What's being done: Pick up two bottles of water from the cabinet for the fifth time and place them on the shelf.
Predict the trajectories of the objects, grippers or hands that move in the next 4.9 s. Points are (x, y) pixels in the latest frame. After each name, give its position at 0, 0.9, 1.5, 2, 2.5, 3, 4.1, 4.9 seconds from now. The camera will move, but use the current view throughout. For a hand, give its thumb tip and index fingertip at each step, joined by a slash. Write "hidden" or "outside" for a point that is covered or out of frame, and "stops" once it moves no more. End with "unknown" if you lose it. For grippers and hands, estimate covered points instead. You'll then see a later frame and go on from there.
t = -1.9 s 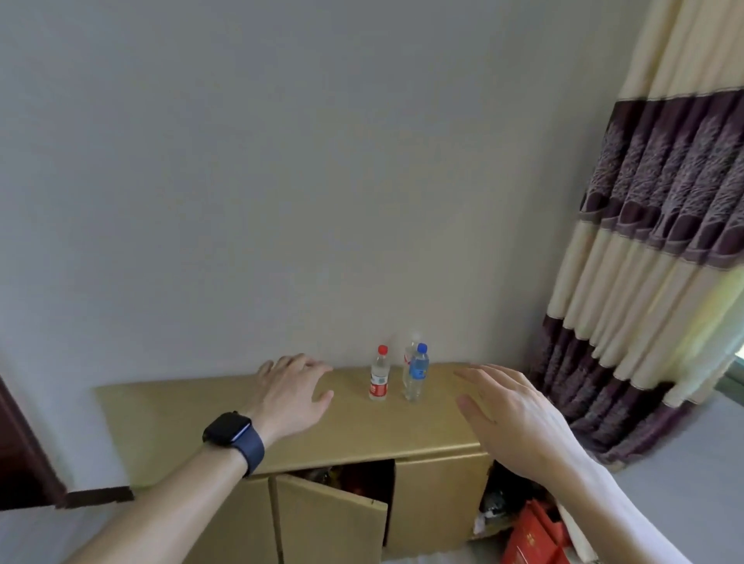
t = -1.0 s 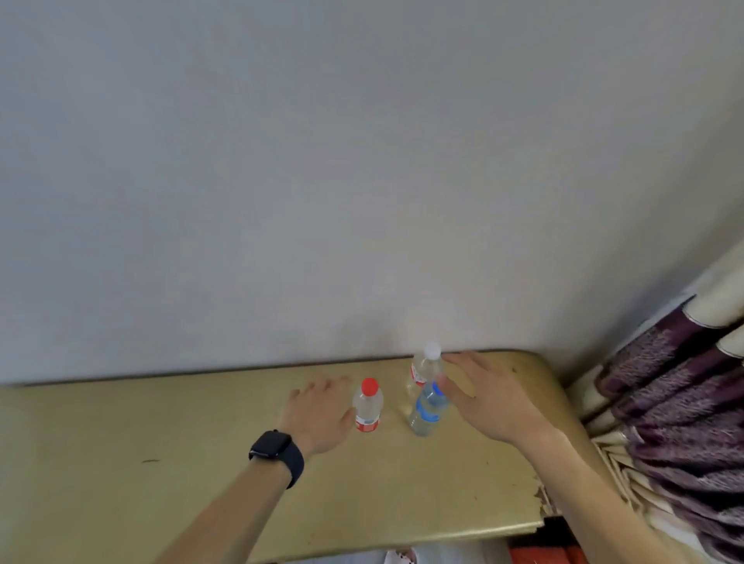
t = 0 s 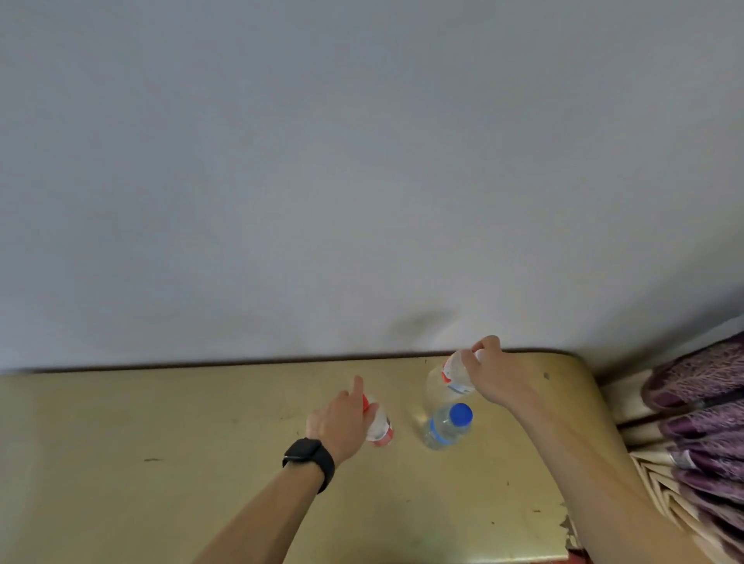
red-capped water bottle: (378, 424) outside hidden hidden hidden hidden hidden hidden
white-capped water bottle: (458, 374) outside hidden hidden hidden hidden hidden hidden
left hand: (374, 400)/(358, 391) outside unknown

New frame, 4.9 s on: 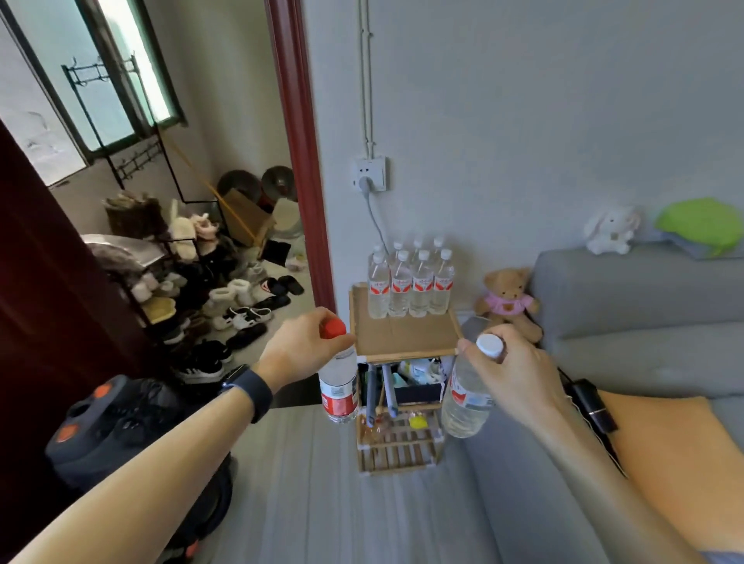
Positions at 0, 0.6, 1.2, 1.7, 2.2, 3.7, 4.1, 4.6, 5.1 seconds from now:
red-capped water bottle: (337, 373) (406, 292) (429, 286) stops
white-capped water bottle: (471, 390) (456, 293) (452, 284) (455, 283) (454, 285) (452, 276) stops
left hand: (356, 334)/(341, 329) (417, 275)/(409, 273) (436, 275)/(430, 270) (433, 275)/(435, 267) (430, 275)/(427, 266) (437, 268)/(432, 261) stops
right hand: (462, 341)/(481, 344) (455, 268)/(467, 272) (444, 266)/(452, 270) (450, 268)/(462, 270) (447, 275)/(454, 269) (452, 268)/(447, 253) (449, 270)/(448, 261) stops

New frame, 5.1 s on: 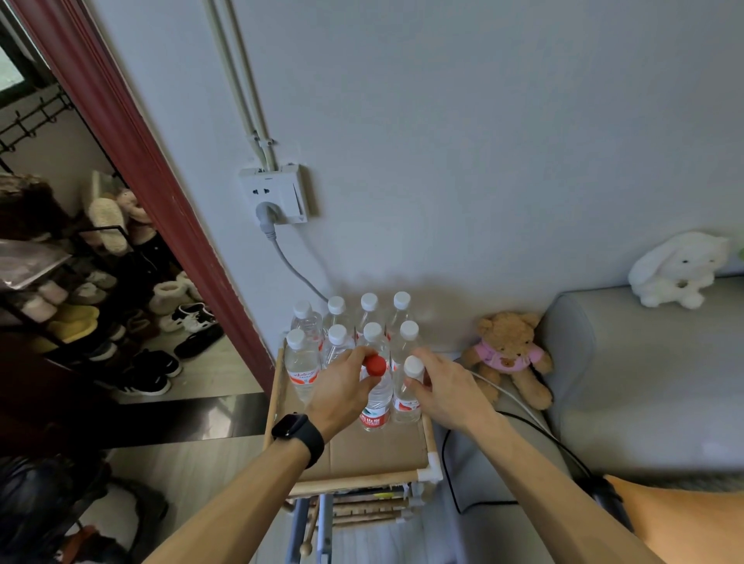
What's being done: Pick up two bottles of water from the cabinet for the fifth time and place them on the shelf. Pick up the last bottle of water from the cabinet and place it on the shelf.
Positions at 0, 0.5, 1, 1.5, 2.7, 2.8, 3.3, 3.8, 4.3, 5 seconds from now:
left hand: (379, 371)/(375, 352) (380, 372)/(375, 353) (390, 406)/(369, 364) (383, 410)/(356, 376) unknown
right hand: (408, 374)/(410, 355) (407, 373)/(411, 354) (407, 396)/(422, 360) (412, 413)/(427, 379) unknown

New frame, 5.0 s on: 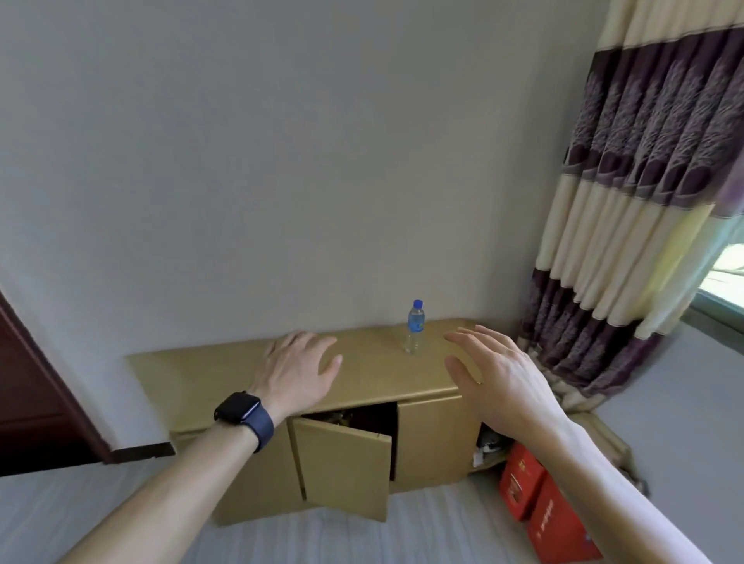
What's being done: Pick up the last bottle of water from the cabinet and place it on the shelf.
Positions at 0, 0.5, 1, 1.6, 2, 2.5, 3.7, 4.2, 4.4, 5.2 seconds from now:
blue-capped water bottle: (415, 326) (415, 326) (415, 326) (411, 325) (411, 328) (472, 397) hidden hidden hidden hidden
left hand: (340, 355)/(334, 337) (361, 315)/(356, 315) (375, 358)/(372, 359) (386, 378)/(375, 363) (379, 374)/(376, 363) (421, 354)/(425, 349) unknown
right hand: (450, 360)/(446, 335) (431, 310)/(429, 298) (416, 316)/(424, 307) (412, 307)/(417, 308) (410, 310)/(418, 314) (477, 365)/(486, 374) unknown

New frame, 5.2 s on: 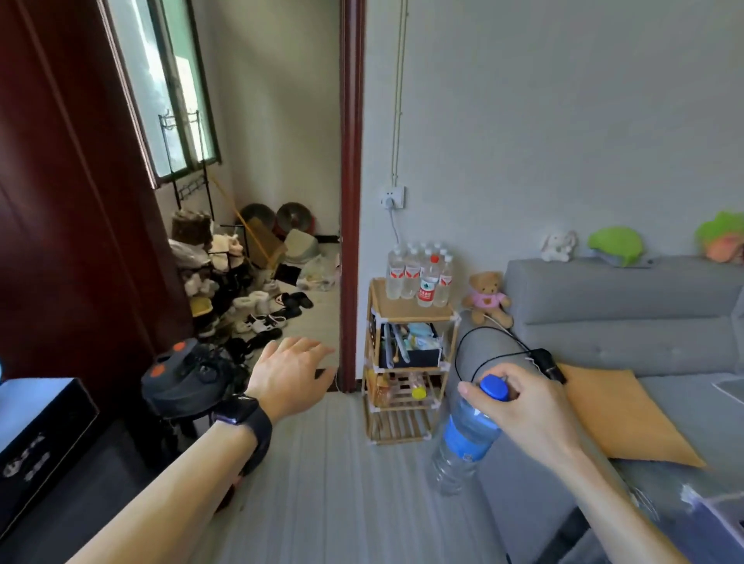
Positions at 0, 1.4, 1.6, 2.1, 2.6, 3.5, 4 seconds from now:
blue-capped water bottle: (467, 436) (411, 268) (405, 262) (405, 263) (407, 262) (413, 265) (415, 264)
left hand: (334, 363)/(334, 343) (389, 247)/(391, 239) (396, 244)/(399, 236) (399, 248)/(403, 242) (399, 249)/(404, 242) (401, 250)/(402, 241) (407, 249)/(402, 240)
right hand: (461, 387)/(483, 396) (409, 259)/(416, 261) (405, 253)/(410, 256) (405, 259)/(408, 256) (403, 256)/(412, 255) (411, 260)/(416, 257) (412, 257)/(418, 258)

